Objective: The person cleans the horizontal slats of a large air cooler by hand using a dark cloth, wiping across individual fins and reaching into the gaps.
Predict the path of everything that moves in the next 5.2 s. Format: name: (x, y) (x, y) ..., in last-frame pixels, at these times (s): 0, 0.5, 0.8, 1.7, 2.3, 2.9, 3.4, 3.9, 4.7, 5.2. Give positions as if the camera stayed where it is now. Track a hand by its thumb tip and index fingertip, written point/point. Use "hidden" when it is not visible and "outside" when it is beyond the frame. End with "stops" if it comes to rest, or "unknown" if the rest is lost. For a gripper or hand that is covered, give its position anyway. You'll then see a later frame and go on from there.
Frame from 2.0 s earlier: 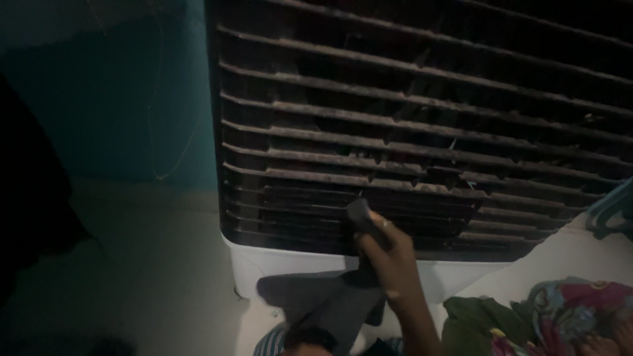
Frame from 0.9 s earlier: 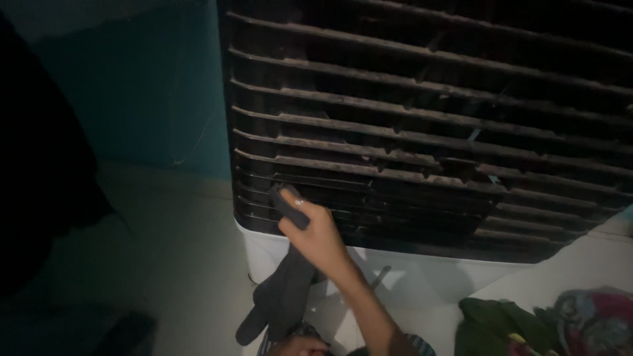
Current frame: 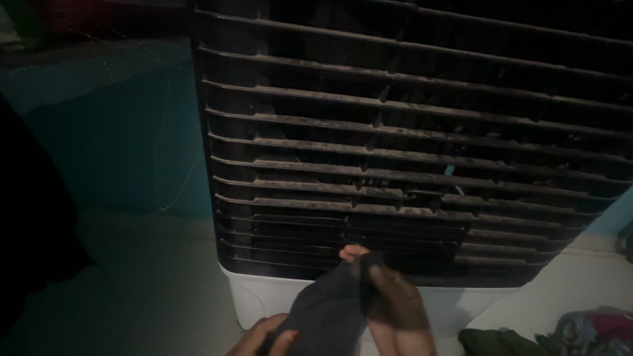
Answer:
dark grey cloth: (328, 311) (354, 299) (348, 310) (254, 310) (279, 303) (246, 298) (246, 305) (211, 319) (270, 303) (221, 309)
left hand: (289, 331)/(285, 316) (310, 345)/(313, 333) (271, 339)/(279, 342) (266, 343)/(276, 347) (276, 350)/(280, 350) (274, 348)/(278, 344) (272, 354)/(275, 349) (254, 351)/outside outside unknown
right hand: (375, 264)/(356, 255) (332, 318)/(341, 283) (334, 237)/(339, 204) (246, 241)/(254, 204) (262, 236)/(264, 231) (241, 226)/(240, 200) (234, 232)/(229, 205) (200, 229)/(199, 200) (241, 224)/(233, 198) (230, 239)/(228, 209)

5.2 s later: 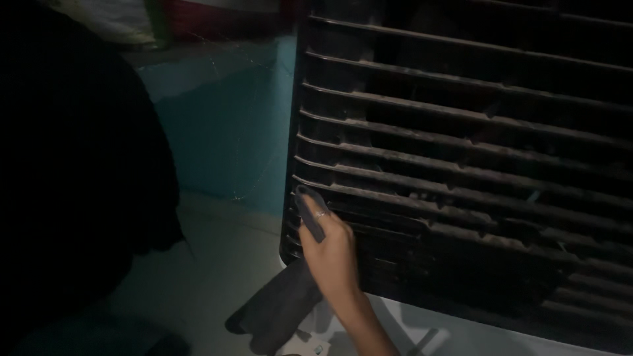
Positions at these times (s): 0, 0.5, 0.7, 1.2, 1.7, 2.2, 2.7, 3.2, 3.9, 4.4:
dark grey cloth: (285, 295) (288, 293) (332, 314) (390, 323) (358, 328) (404, 329) (375, 295) (413, 344) (416, 315) (451, 317)
right hand: (300, 229)/(301, 200) (285, 221)/(290, 185) (350, 235)/(359, 199) (394, 244)/(413, 212) (391, 261)/(412, 223) (415, 266)/(427, 224) (396, 210)/(410, 216) (435, 262)/(454, 231) (425, 245)/(442, 215) (459, 255)/(472, 249)

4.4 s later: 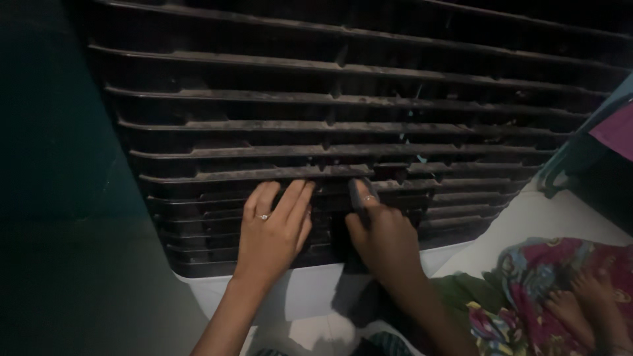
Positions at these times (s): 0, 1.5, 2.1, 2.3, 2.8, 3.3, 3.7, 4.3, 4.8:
dark grey cloth: (354, 277) (340, 279) (359, 285) (358, 280) (365, 281) (374, 274) (373, 275) (361, 206) (350, 287)
left hand: (306, 210)/(306, 184) (295, 213)/(302, 189) (292, 207)/(304, 189) (290, 207)/(303, 190) (291, 205)/(302, 191) (292, 201)/(300, 188) (291, 209)/(299, 190) stops
right hand: (351, 217)/(362, 207) (335, 207)/(340, 180) (357, 214)/(360, 191) (359, 219)/(364, 206) (371, 230)/(376, 193) (372, 208)/(375, 212) (372, 204)/(372, 178) (344, 230)/(362, 189) (351, 221)/(359, 196)

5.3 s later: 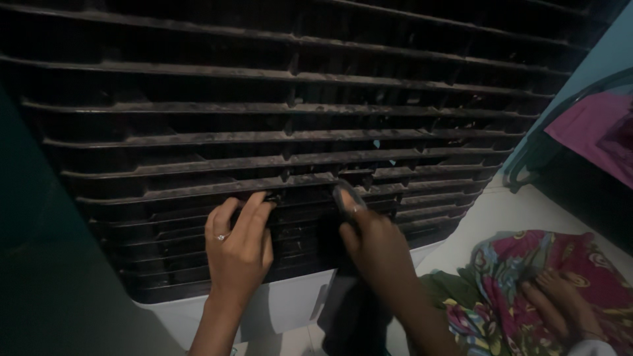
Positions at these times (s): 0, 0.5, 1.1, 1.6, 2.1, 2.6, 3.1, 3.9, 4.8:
dark grey cloth: (354, 292) (374, 294) (350, 283) (403, 301) (358, 272) (371, 290) (355, 283) (374, 274) (393, 279)
right hand: (344, 227)/(351, 220) (363, 214)/(362, 180) (365, 220)/(373, 213) (419, 255)/(428, 230) (375, 201)/(372, 193) (369, 229)/(376, 214) (368, 219)/(375, 214) (375, 206)/(385, 185) (416, 217)/(419, 211)

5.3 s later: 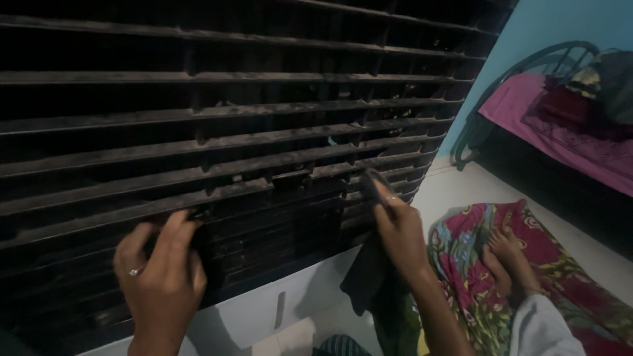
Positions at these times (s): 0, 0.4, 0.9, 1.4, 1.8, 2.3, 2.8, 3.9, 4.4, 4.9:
dark grey cloth: (369, 267) (351, 271) (385, 261) (407, 252) (383, 261) (359, 259) (340, 283) (345, 277) (361, 285) (366, 264)
right hand: (377, 207)/(375, 199) (366, 207)/(357, 186) (386, 199)/(384, 172) (422, 189)/(426, 172) (386, 197)/(385, 175) (363, 203)/(354, 178) (351, 205)/(346, 180) (345, 224)/(345, 197) (364, 223)/(366, 197) (367, 218)/(366, 190)

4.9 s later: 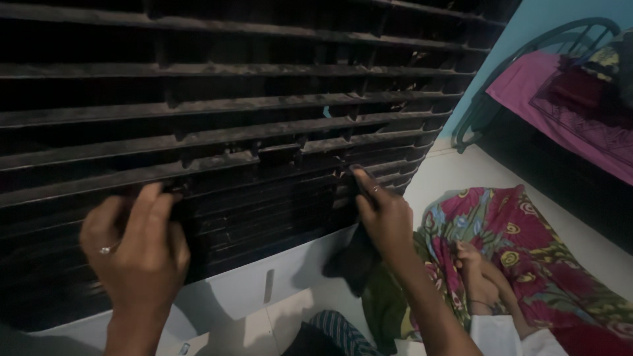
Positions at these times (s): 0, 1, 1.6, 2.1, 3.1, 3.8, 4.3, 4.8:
dark grey cloth: (358, 247) (381, 249) (358, 245) (352, 262) (343, 282) (286, 279) (288, 283) (271, 295)
left hand: (162, 217)/(164, 198) (161, 218)/(165, 199) (155, 223)/(156, 201) (158, 222)/(160, 200) (187, 233)/(179, 204) (287, 263)/(274, 287) (301, 276)/(279, 272) (242, 262)/(227, 271)
right hand: (361, 199)/(362, 170) (388, 189)/(388, 179) (363, 189)/(353, 183) (352, 198)/(349, 185) (350, 211)/(335, 197) (315, 278)/(313, 266) (297, 308)/(299, 273) (330, 295)/(322, 292)

